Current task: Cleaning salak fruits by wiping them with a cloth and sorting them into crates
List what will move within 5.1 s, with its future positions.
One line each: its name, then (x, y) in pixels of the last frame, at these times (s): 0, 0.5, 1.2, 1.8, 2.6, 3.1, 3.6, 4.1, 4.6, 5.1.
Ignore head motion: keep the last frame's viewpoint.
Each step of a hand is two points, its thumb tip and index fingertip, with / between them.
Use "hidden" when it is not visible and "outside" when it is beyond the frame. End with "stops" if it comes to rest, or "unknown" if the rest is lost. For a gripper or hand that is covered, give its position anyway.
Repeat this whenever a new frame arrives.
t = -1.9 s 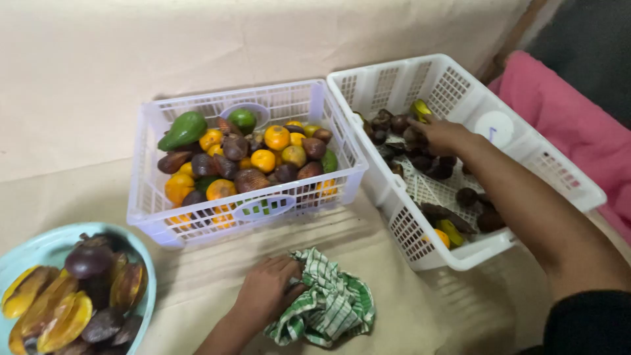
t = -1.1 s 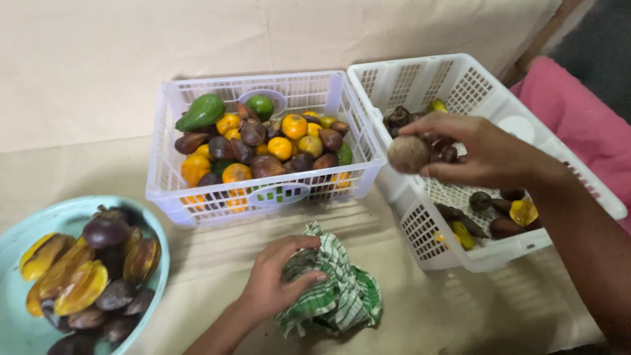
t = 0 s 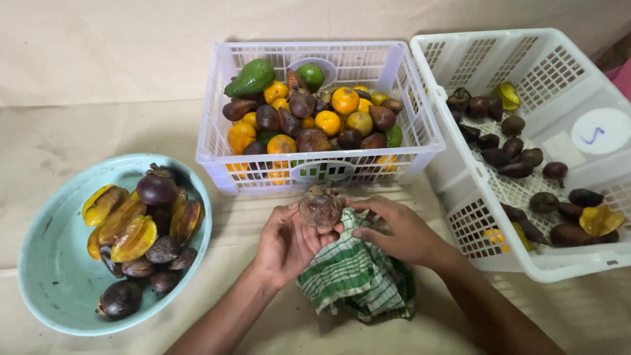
pale brown mangosteen: (321, 209) (325, 208) (347, 214) (374, 176) (162, 226) (180, 236) stops
small dark brown mangosteen: (513, 125) (513, 125) (513, 125) (513, 125) (513, 125) (513, 125) (513, 125) (502, 128) (497, 183) (338, 223)
left hand: (293, 201)/(331, 201) (300, 206)/(329, 194) (343, 223)/(349, 200) (342, 230)/(346, 204) (357, 261)/(364, 234) (360, 261)/(365, 235) (361, 261)/(363, 236) (364, 262)/(366, 234) (359, 261)/(361, 231) (346, 233)/(345, 203)
right hand: (356, 226)/(349, 201) (360, 219)/(357, 211) (353, 231)/(357, 194) (387, 185)/(380, 172) (171, 248)/(153, 205) (309, 188)/(308, 143) (543, 129)/(536, 120) (501, 135)/(499, 127) (481, 216)/(499, 154) (335, 236)/(339, 219)

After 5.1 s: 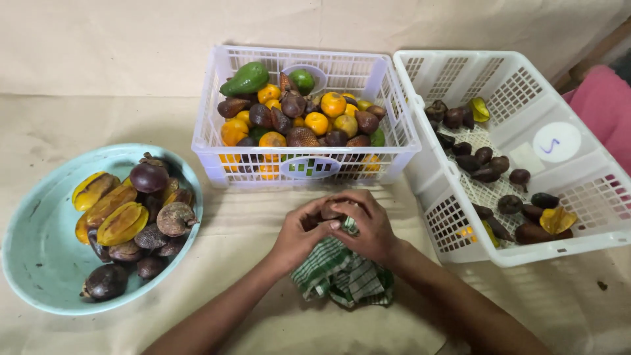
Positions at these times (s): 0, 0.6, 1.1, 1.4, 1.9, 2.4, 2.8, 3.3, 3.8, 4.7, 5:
small dark brown mangosteen: (330, 211) (335, 209) (334, 209) (323, 198) (322, 201) (318, 196) (323, 200) (317, 199) (310, 192) (329, 202) (334, 208)
green and white checked cloth: (342, 266) (346, 262) (346, 262) (342, 255) (342, 256) (342, 257) (343, 250) (347, 245) (351, 241) (345, 250) (346, 252)
left hand: (337, 220)/(337, 194) (334, 224)/(330, 185) (338, 225)/(328, 190) (326, 209)/(317, 179) (320, 207)/(319, 189) (315, 201)/(313, 185) (321, 205)/(320, 189) (313, 202)/(315, 187) (305, 196)/(304, 181) (332, 216)/(327, 191) (336, 222)/(332, 193)
right hand: (327, 221)/(332, 204) (340, 224)/(341, 196) (340, 223)/(346, 189) (349, 212)/(350, 194) (343, 216)/(345, 211) (338, 216)/(339, 201) (355, 203)/(355, 195) (377, 181)/(369, 188) (381, 181)/(362, 182) (340, 224)/(348, 202) (355, 208)/(349, 201)

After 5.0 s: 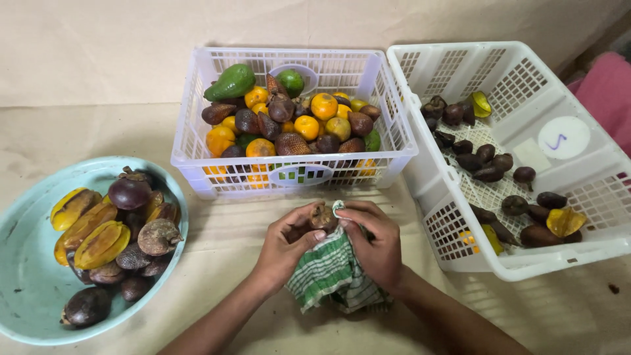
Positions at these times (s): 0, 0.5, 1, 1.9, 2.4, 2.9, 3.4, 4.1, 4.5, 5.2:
right hand: (344, 219)/(337, 212) (342, 227)/(347, 207) (339, 223)/(337, 215) (342, 217)/(337, 213) (346, 215)/(341, 210) (340, 237)/(335, 232) (338, 226)/(336, 218) (339, 228)/(332, 212) (337, 229)/(334, 225) (337, 221)/(335, 217)

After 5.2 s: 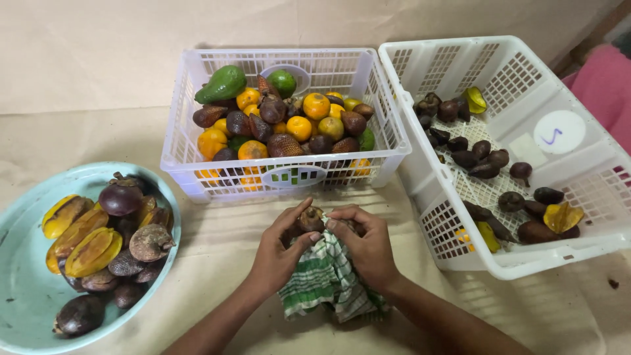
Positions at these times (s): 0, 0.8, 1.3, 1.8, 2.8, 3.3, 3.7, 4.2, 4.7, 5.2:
small dark brown mangosteen: (311, 220) (309, 219) (310, 218) (315, 221) (315, 224) (312, 221) (325, 228) (321, 219) stops
left hand: (318, 234)/(311, 197) (316, 234)/(313, 197) (314, 233)/(311, 197) (316, 237)/(315, 200) (314, 236)/(314, 198) (314, 237)/(311, 209) (322, 241)/(321, 212) (315, 234)/(316, 204) stops
right hand: (329, 222)/(327, 218) (330, 225)/(328, 223) (327, 229)/(326, 226) (327, 234)/(324, 232) (334, 225)/(331, 221) (326, 234)/(325, 228) (343, 214)/(338, 211) (330, 237)/(325, 232) (324, 237)/(323, 234) (324, 232)/(322, 225)

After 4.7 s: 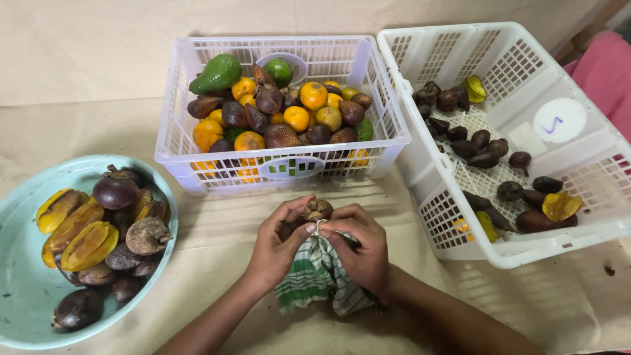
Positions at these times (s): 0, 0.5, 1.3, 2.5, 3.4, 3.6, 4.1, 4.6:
left hand: (314, 226)/(311, 195) (314, 224)/(310, 195) (310, 223)/(298, 204) (299, 214)/(301, 217) (307, 219)/(310, 207) (306, 218)/(316, 204) (321, 233)/(319, 200) (318, 228)/(307, 199)
right hand: (323, 230)/(322, 226) (323, 224)/(321, 217) (326, 221)/(315, 215) (322, 227)/(320, 225) (334, 208)/(331, 205) (326, 217)/(324, 212) (334, 207)/(328, 205) (330, 211)/(325, 203)

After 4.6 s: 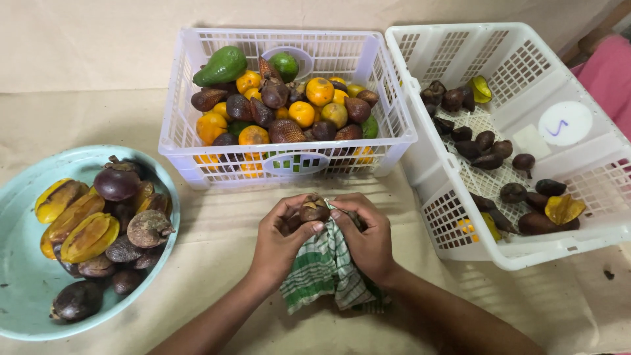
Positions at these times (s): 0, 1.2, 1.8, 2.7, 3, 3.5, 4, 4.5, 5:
left hand: (322, 226)/(312, 196) (326, 233)/(306, 205) (325, 234)/(305, 206) (323, 228)/(307, 200) (321, 226)/(305, 201) (324, 230)/(306, 204) stops
right hand: (335, 209)/(330, 201) (331, 218)/(325, 212) (331, 223)/(323, 217) (331, 217)/(326, 211) (334, 214)/(329, 210) (334, 217)/(330, 212) (329, 225)/(323, 220) (331, 223)/(325, 219) (339, 216)/(332, 211)

